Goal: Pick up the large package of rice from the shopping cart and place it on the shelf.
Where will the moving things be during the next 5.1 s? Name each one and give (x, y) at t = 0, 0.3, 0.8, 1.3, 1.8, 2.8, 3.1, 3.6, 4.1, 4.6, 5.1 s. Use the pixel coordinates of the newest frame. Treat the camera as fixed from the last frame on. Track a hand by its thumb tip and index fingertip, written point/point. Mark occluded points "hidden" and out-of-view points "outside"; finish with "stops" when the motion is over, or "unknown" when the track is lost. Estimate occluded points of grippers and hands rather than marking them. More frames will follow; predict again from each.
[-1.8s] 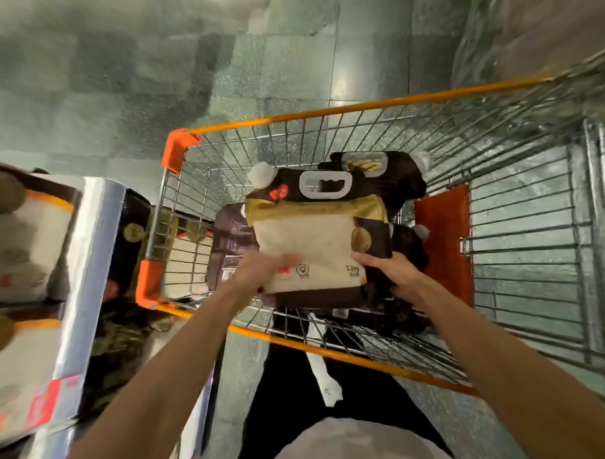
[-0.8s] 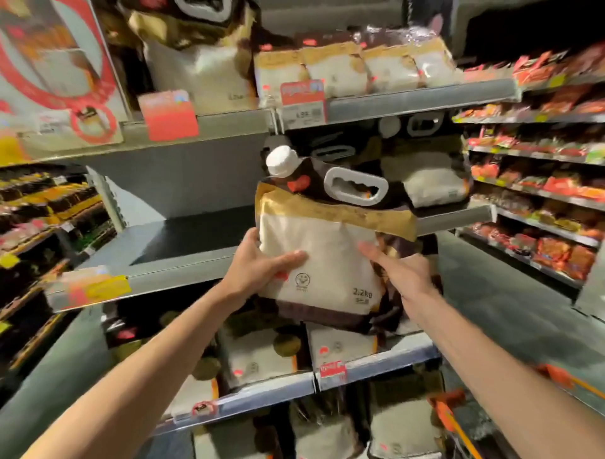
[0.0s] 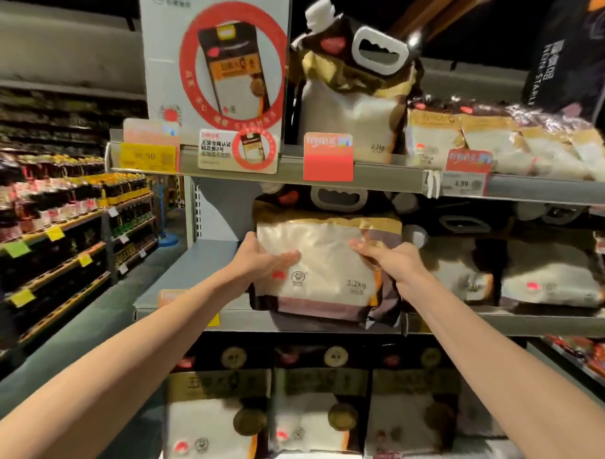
brown and cream rice bag with white handle: (326, 257) (306, 236) (306, 242) (302, 233) (309, 231) (311, 226) (310, 226) (310, 226) (310, 221) (310, 221) hidden
left hand: (303, 254)/(287, 251) (284, 242)/(272, 236) (293, 255)/(265, 234) (300, 249)/(268, 223) (304, 253)/(279, 222) (299, 247)/(290, 212) (306, 245)/(304, 219) (299, 258)/(299, 235) (332, 264)/(338, 260) outside outside
right hand: (352, 239)/(369, 248) (343, 229)/(353, 236) (331, 231)/(344, 227) (333, 221)/(347, 213) (323, 233)/(357, 225) (330, 252)/(342, 216) (327, 250)/(328, 219) (327, 254)/(329, 225) (358, 262)/(355, 252) outside outside

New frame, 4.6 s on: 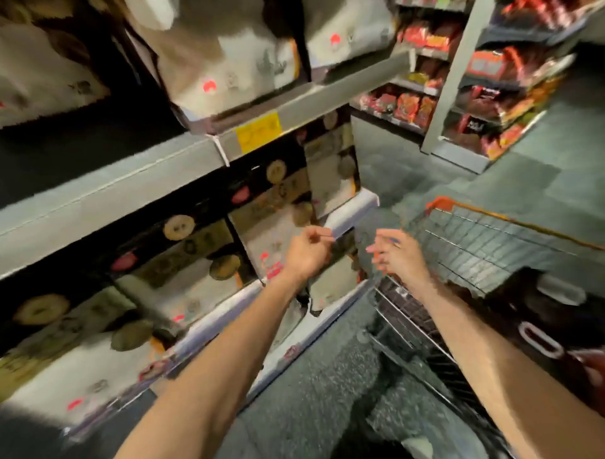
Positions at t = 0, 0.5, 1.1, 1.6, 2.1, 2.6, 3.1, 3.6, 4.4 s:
brown and cream rice bag with white handle: (550, 308) (550, 308) (550, 308) (552, 309) (542, 320) (544, 324) (547, 303) (456, 268) (520, 314)
left hand: (324, 243)/(331, 241) (452, 298)/(452, 296) (460, 291)/(462, 296) (528, 299)/(508, 277) (546, 315)/(506, 302) (532, 304)/(521, 299) (532, 276)/(512, 282) (450, 243)/(431, 247) (551, 297)/(534, 316)
right hand: (377, 242)/(373, 236) (504, 320)/(505, 314) (495, 326)/(499, 325) (572, 324)/(593, 340) (574, 328)/(585, 329) (574, 324)/(585, 333) (585, 302)/(598, 311) (483, 268)/(489, 271) (540, 342)/(534, 330)

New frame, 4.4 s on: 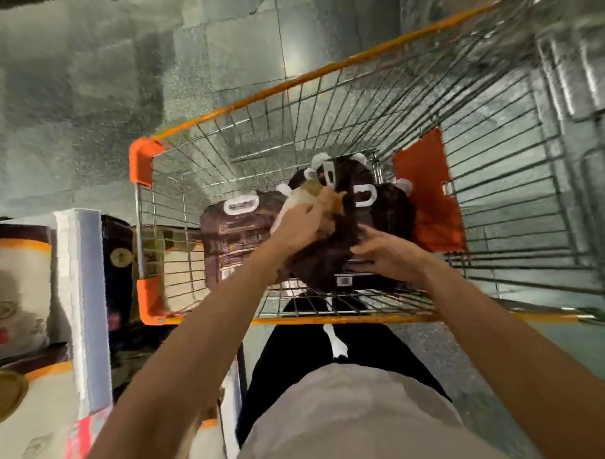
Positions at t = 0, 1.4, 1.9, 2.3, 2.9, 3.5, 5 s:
brown and cream rice bag with white handle: (317, 222) (337, 227) (288, 217) (63, 284) hidden hidden hidden
left hand: (322, 191)/(325, 224) (315, 213)/(310, 237) (270, 231)/(263, 237) (92, 324)/(50, 308) unknown
right hand: (346, 252)/(337, 227) (349, 243)/(360, 246) (313, 242)/(321, 235) (189, 243)/(198, 237) unknown

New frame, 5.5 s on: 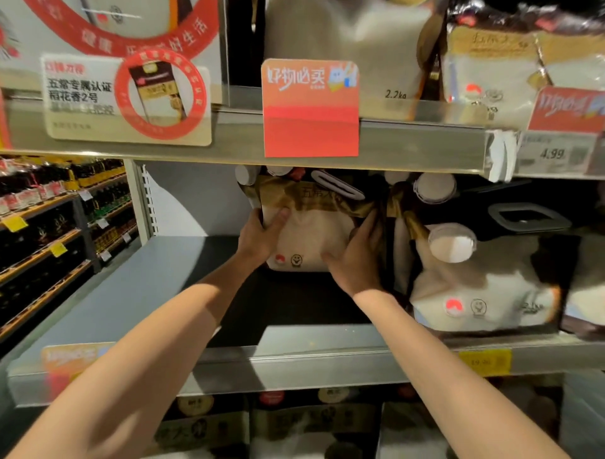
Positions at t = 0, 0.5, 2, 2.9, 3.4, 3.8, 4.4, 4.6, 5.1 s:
left hand: (286, 208)/(271, 210) (269, 200)/(265, 213) (351, 307)/(354, 289) outside outside outside outside outside outside
right hand: (321, 248)/(372, 208) (303, 256)/(341, 199) (402, 321)/(391, 299) unknown

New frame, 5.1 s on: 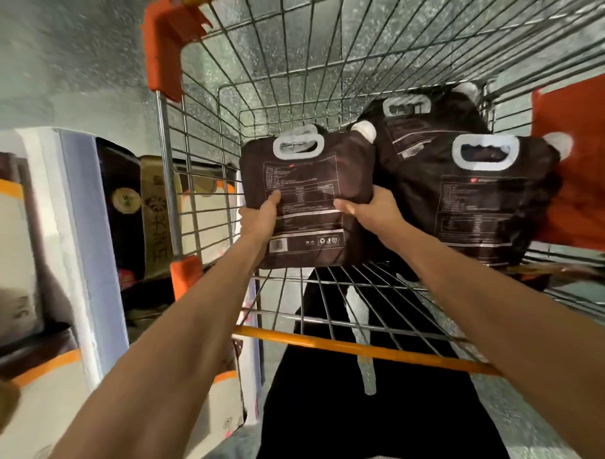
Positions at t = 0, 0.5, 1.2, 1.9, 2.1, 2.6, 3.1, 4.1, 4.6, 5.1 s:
brown and cream rice bag with white handle: (307, 197) (370, 191) (369, 187) (298, 192) (309, 197) (364, 219) (357, 214) (389, 183) (386, 185) (430, 188)
left hand: (275, 189)/(255, 204) (324, 176)/(328, 196) (313, 165)/(329, 183) (297, 207)/(272, 189) (319, 207)/(277, 181) (329, 197)/(340, 210) (302, 187)/(311, 210) (333, 182)/(335, 203) (335, 168)/(326, 196) (334, 167)/(371, 196)
right hand: (334, 202)/(345, 193) (400, 189)/(408, 175) (414, 178)/(408, 168) (350, 192)/(352, 178) (357, 188)/(349, 195) (393, 254)/(379, 219) (352, 219)/(372, 208) (415, 196)/(420, 188) (395, 230)/(403, 208) (465, 250)/(466, 210)

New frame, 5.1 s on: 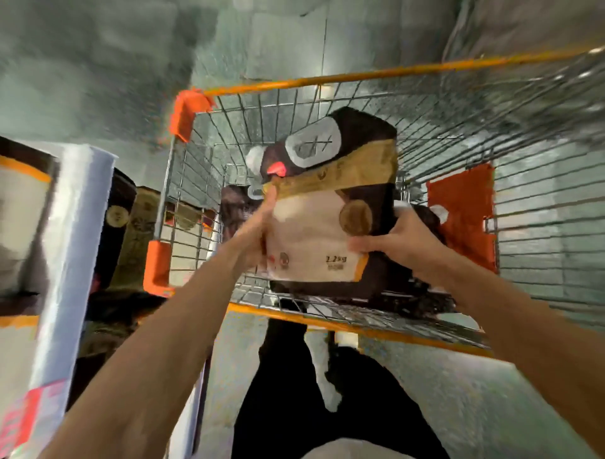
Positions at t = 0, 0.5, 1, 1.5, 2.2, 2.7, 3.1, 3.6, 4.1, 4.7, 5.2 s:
brown and cream rice bag with white handle: (331, 208) (342, 266) hidden hidden hidden hidden hidden hidden hidden hidden hidden
left hand: (276, 192)/(302, 217) (194, 420)/(244, 282) unknown
right hand: (345, 242)/(350, 222) (441, 306)/(421, 278) unknown

